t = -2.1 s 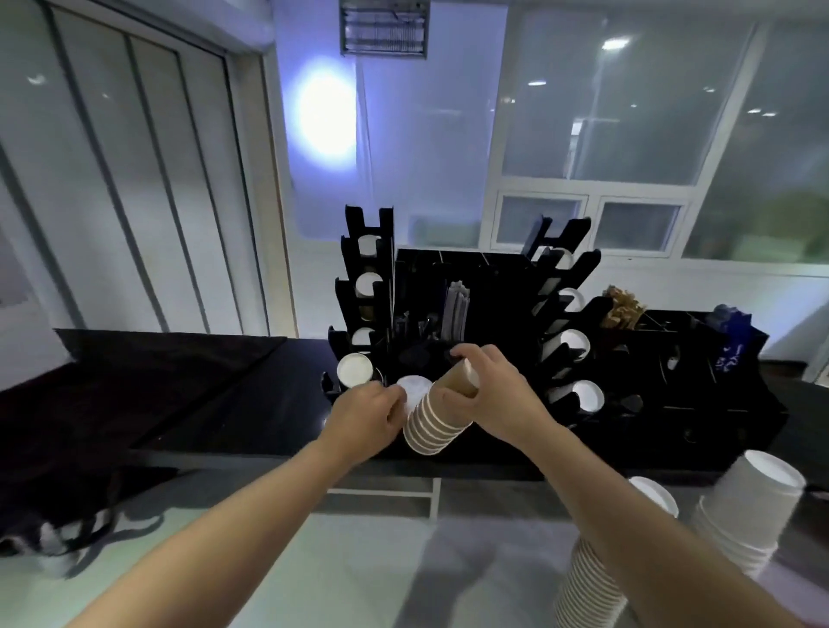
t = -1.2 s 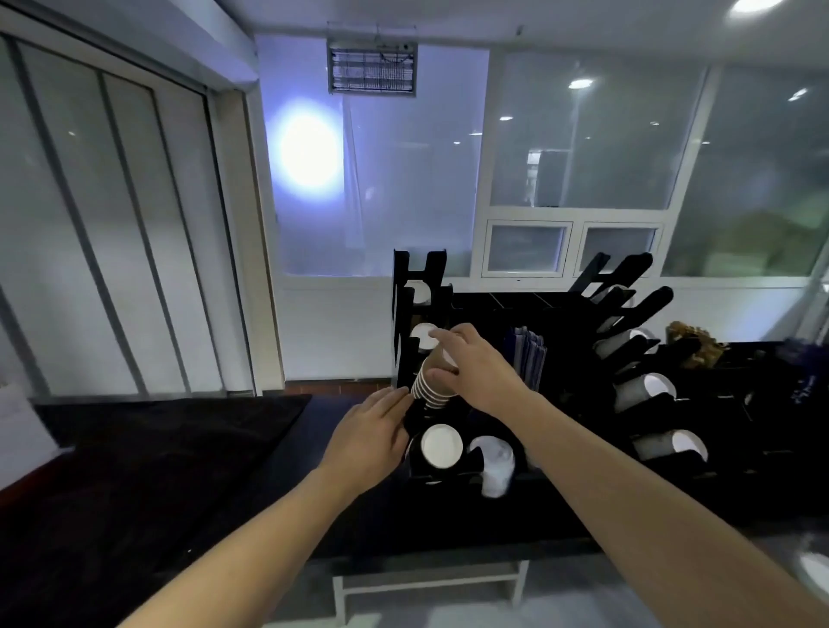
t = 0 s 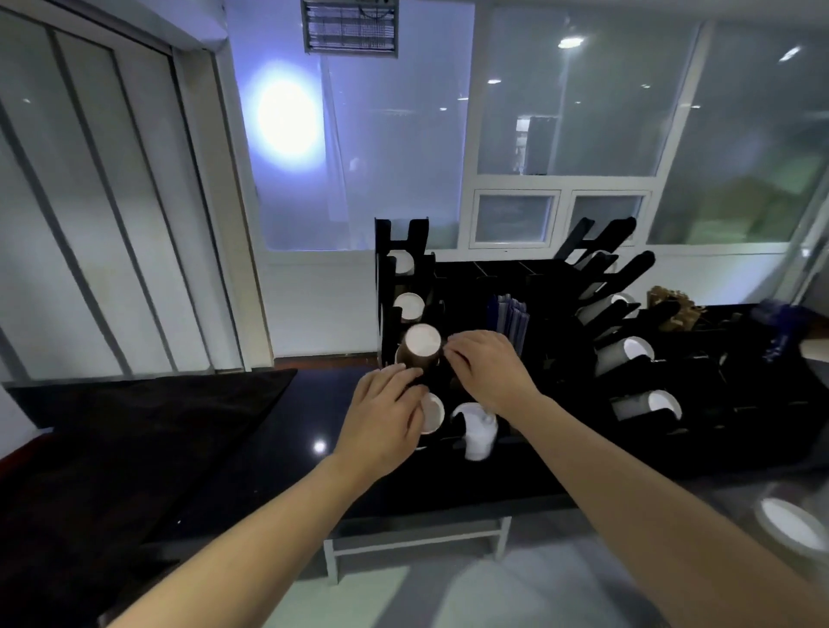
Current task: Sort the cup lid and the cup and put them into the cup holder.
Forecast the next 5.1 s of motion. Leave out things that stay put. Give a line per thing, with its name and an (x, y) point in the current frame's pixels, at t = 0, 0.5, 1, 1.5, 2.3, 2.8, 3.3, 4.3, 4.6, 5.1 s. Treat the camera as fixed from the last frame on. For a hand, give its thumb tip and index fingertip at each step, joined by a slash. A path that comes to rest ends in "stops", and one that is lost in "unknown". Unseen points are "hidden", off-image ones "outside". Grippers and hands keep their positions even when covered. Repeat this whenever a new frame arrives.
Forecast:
stack of brown paper cups: (785, 536) (785, 536) (780, 566) (814, 545) (816, 509) (788, 485) outside (659, 392) (583, 321) (467, 239)
left hand: (418, 405)/(425, 389) (604, 486)/(607, 480) (690, 567)/(685, 563) outside/(698, 556) outside/(763, 607) (770, 622)/(745, 580) outside/(681, 580) (695, 492)/(660, 427) (578, 400)/(561, 344) (373, 314)/(383, 294)
right hand: (450, 350)/(445, 349) (695, 435)/(691, 423) (745, 595)/(780, 547) (792, 540)/(802, 527) (762, 543)/(761, 516) (750, 530)/(751, 500) (791, 511)/(828, 491) (653, 445)/(662, 393) (611, 298)/(613, 272) (471, 229)/(511, 197)

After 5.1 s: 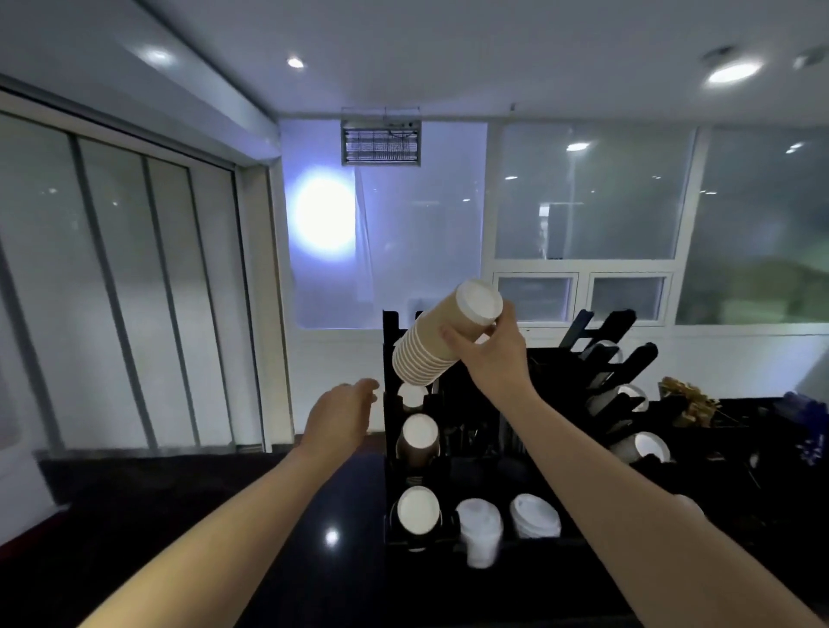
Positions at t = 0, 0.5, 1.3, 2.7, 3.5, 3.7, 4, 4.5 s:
stack of brown paper cups: (444, 334) (419, 356) (413, 371) stops
stack of brown paper cups: hidden hidden hidden outside (530, 373) (498, 312) (445, 278) (414, 304)
left hand: (361, 401)/(373, 381) (370, 424)/(390, 382) (397, 413)/(397, 411) outside (445, 411)/(448, 407) (410, 376)/(416, 361) (383, 359)/(392, 343) (377, 373)/(390, 334)
right hand: (442, 327)/(481, 299) (405, 356)/(437, 325) (434, 388)/(438, 352) outside (548, 349)/(577, 287) (507, 297)/(538, 240) (445, 267)/(471, 218) (403, 300)/(416, 261)

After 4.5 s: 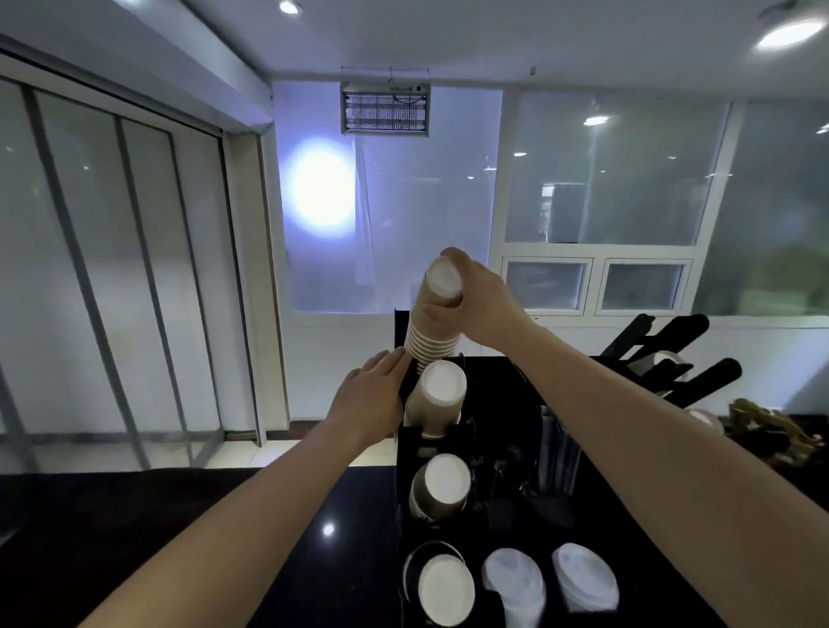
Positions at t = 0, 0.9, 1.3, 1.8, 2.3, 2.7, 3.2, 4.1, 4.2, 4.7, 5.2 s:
stack of brown paper cups: (437, 311) (415, 329) stops
left hand: (390, 398)/(406, 347) (426, 368)/(437, 346) (643, 488)/(654, 467) outside outside outside outside outside outside outside outside
right hand: (426, 308)/(443, 256) (503, 344)/(499, 349) (774, 505)/(776, 527) outside outside outside outside outside outside outside outside

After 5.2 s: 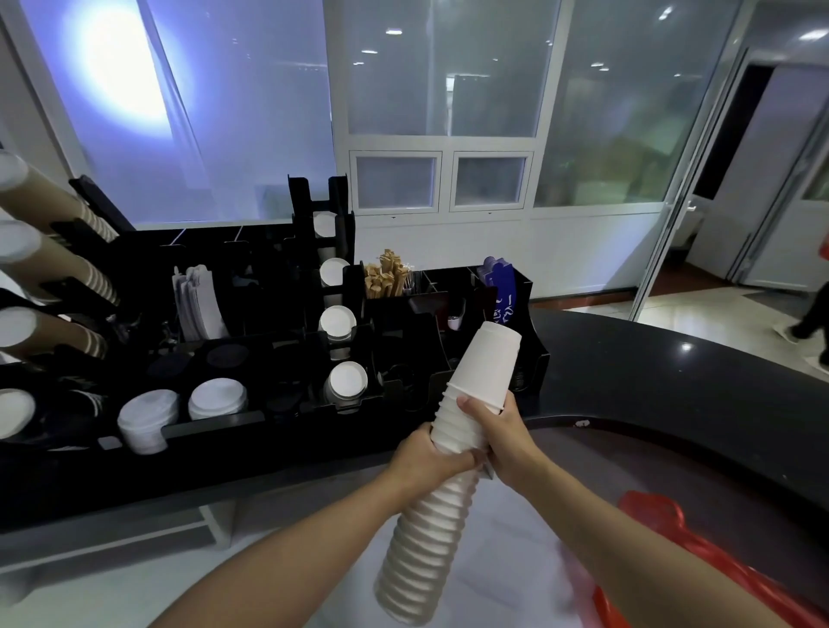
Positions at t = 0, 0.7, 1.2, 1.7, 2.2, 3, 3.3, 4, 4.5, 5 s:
stack of white paper cups: (482, 375) (484, 385) (474, 377) (485, 365) (472, 330) (389, 266) (352, 218) (329, 189) (325, 212) (323, 207)
stack of white paper cups: (453, 444) (457, 456) (451, 459) (447, 500) (488, 512) (488, 512) hidden hidden hidden hidden
stack of white paper cups: (429, 531) (432, 541) (431, 529) (451, 561) (462, 570) hidden hidden hidden hidden hidden
stack of white paper cups: (409, 592) (410, 603) (417, 581) (450, 592) (462, 610) hidden hidden hidden hidden hidden
left hand: (487, 456)/(463, 436) (485, 466)/(473, 455) (480, 477)/(451, 441) (463, 550)/(445, 480) (428, 469)/(428, 448) (400, 333)/(371, 293) (332, 276)/(310, 234) (304, 273)/(315, 259) (304, 275)/(314, 263) (338, 284)/(330, 300)
right hand: (454, 403)/(468, 385) (466, 397)/(469, 388) (454, 388)/(477, 366) (473, 374)/(484, 354) (458, 344)/(468, 318) (383, 257)/(387, 243) (338, 191)/(371, 165) (319, 195)/(333, 141) (333, 208)/(333, 214) (362, 235)/(361, 239)

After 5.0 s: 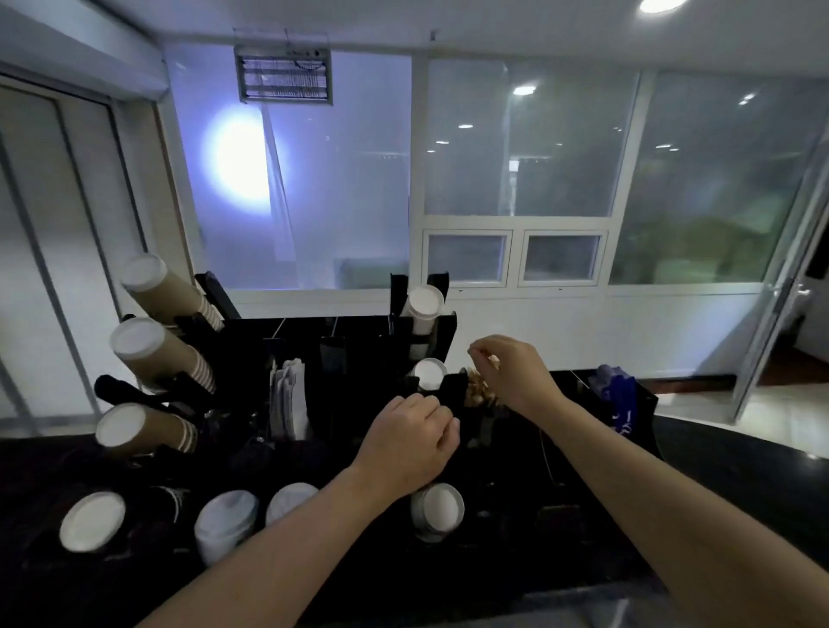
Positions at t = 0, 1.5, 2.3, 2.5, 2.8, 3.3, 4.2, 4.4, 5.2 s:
stack of white paper cups: hidden outside outside outside (672, 627) (684, 595) (600, 484) (551, 411) (442, 364)
left hand: (451, 414)/(439, 429) outside outside outside outside outside outside/(568, 622) (514, 539)/(514, 527) (415, 491)/(428, 455)
right hand: (474, 352)/(470, 355) outside/(659, 619) outside/(655, 624) outside/(660, 616) (640, 615)/(664, 606) (672, 588)/(679, 562) (609, 466)/(606, 453) (560, 400)/(568, 391) (434, 365)/(469, 312)

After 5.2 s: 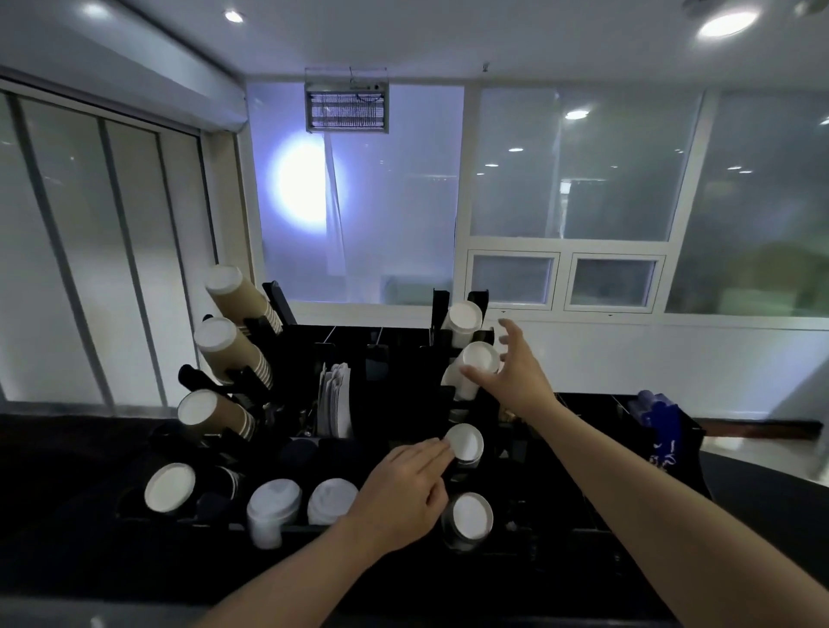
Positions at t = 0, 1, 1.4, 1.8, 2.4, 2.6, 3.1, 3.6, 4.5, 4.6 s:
stack of white paper cups: outside outside outside outside outside outside outside outside outside (610, 617)
left hand: (440, 481)/(453, 450) (523, 583)/(504, 601) outside outside outside outside outside outside outside outside
right hand: (463, 368)/(499, 321) (566, 501)/(553, 495) outside outside outside outside outside (651, 614)/(651, 597) (616, 591)/(616, 570) (604, 574)/(603, 556)

